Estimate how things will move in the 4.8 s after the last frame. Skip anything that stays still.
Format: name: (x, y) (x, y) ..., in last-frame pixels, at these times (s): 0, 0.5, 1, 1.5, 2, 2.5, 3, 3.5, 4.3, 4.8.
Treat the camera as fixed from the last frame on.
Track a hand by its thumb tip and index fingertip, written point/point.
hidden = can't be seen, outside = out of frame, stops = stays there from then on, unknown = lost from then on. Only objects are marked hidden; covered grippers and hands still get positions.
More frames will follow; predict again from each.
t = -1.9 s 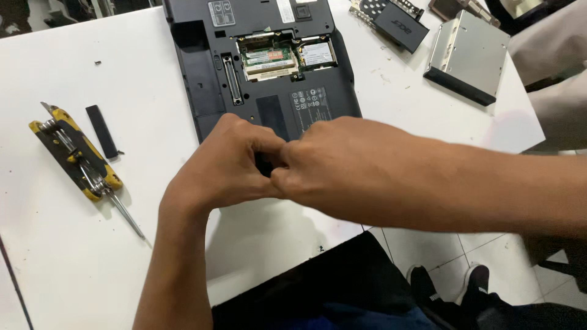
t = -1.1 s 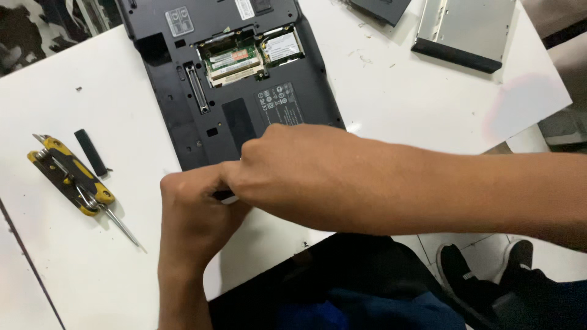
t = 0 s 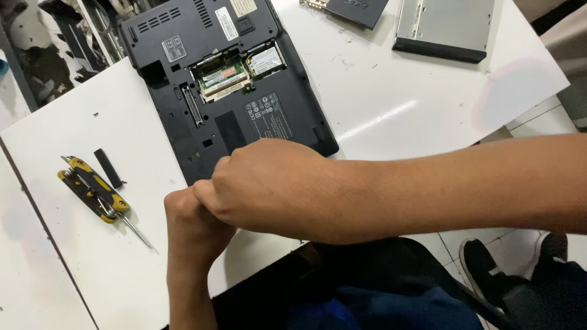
left hand: (210, 210)/(202, 216) (209, 201)/(211, 215) (212, 201)/(203, 228) (222, 197)/(204, 224) (218, 200)/(214, 226) (225, 194)/(204, 229) (222, 190)/(224, 215) (223, 190)/(207, 224) (215, 200)/(219, 205) (207, 207)/(206, 221)
right hand: (257, 187)/(236, 195) (248, 191)/(230, 203) (253, 194)/(239, 204) (241, 190)/(226, 194) (257, 192)/(246, 204) (247, 186)/(225, 201) (241, 172)/(234, 182) (258, 199)/(264, 214) (249, 194)/(226, 205) (288, 224)/(212, 206)

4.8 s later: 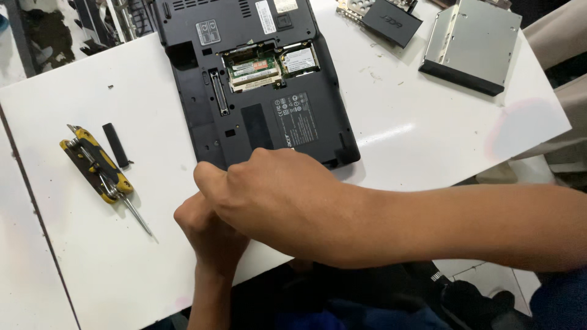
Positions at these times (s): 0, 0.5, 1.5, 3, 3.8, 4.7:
green-handled screwdriver: hidden hidden hidden (269, 161) (245, 176) (326, 152)
left hand: (226, 202)/(224, 216) (238, 195)/(236, 208) (262, 177)/(264, 152) (253, 181)/(251, 193) (255, 179)/(251, 176) (315, 164)/(310, 155)
right hand: (316, 229)/(245, 201) (285, 186)/(272, 202) (280, 213)/(274, 235) (298, 183)/(273, 194) (240, 190)/(267, 179) (310, 168)/(317, 154)

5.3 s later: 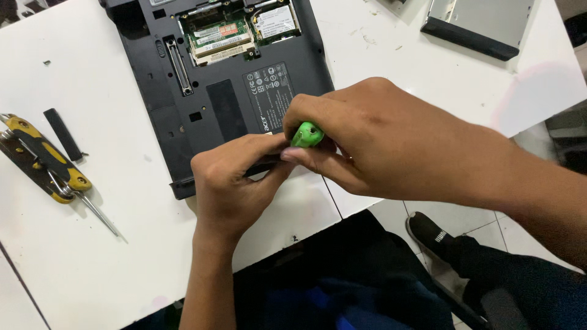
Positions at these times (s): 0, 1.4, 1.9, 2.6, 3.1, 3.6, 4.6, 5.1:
green-handled screwdriver: (307, 136) hidden hidden (286, 157) hidden hidden (328, 147) (317, 144)
left hand: (298, 150)/(291, 140) (273, 164)/(267, 183) (293, 157)/(271, 174) (309, 156)/(277, 169) (265, 175)/(265, 184) (299, 164)/(269, 177) (281, 129)/(258, 77) (268, 172)/(246, 105)
right hand: (293, 161)/(297, 137) (286, 150)/(303, 165) (347, 130)/(310, 157) (338, 132)/(340, 154) (345, 150)/(300, 172) (333, 153)/(313, 157) (343, 146)/(335, 131) (347, 141)/(324, 132)

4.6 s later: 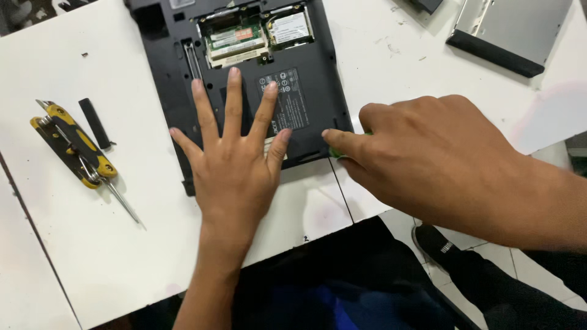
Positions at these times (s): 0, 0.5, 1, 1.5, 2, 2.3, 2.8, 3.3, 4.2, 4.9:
green-handled screwdriver: (337, 153) (326, 150) (341, 140) (340, 137) (339, 135) (316, 154) (323, 150) hidden hidden hidden
left hand: (293, 132)/(275, 83) (279, 172)/(262, 109) (281, 172)/(265, 113) (282, 172)/(264, 113) (282, 171)/(263, 112) (295, 168)/(275, 111) (276, 176)/(290, 102) (278, 174)/(292, 96) (289, 169)/(289, 98) (290, 173)/(290, 97)
right hand: (351, 153)/(345, 139) (355, 149)/(334, 139) (360, 153)/(318, 135) (348, 149)/(313, 138) (348, 147)/(314, 139) (334, 154)/(351, 149) (330, 157)/(335, 144) (329, 159)/(326, 143) (335, 160)/(341, 179) (328, 172)/(304, 164)

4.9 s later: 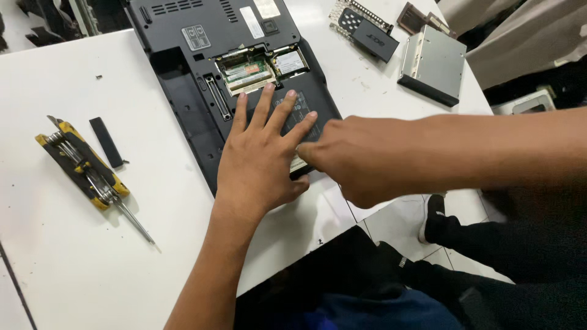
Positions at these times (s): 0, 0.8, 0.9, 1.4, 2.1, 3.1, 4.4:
green-handled screwdriver: hidden (334, 157) (340, 156) hidden hidden (348, 156) hidden
right hand: (356, 171)/(332, 168) (356, 159)/(359, 165) (355, 162)/(354, 162) (356, 159)/(351, 160) (361, 161)/(346, 158) (335, 162)/(337, 166) (353, 166)/(311, 159)

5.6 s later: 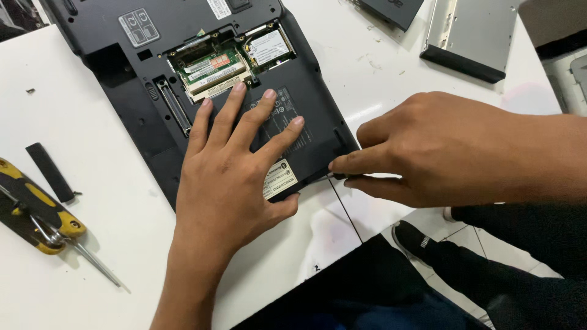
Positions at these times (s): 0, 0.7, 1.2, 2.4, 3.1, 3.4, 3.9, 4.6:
green-handled screwdriver: (341, 175) (360, 167) hidden hidden hidden hidden hidden (387, 202)
left hand: (295, 193)/(301, 124) (295, 193)/(302, 123) (295, 193)/(302, 122) (312, 172)/(295, 187) (303, 183)/(293, 200) (312, 183)/(284, 203) (303, 187)/(296, 206) (330, 188)/(321, 186)
right hand: (355, 187)/(334, 167) (356, 181)/(331, 163) (345, 180)/(362, 171) (326, 165)/(333, 153) (358, 239)/(389, 230) (319, 208)/(348, 235) (350, 194)/(359, 231) (387, 209)/(339, 203)

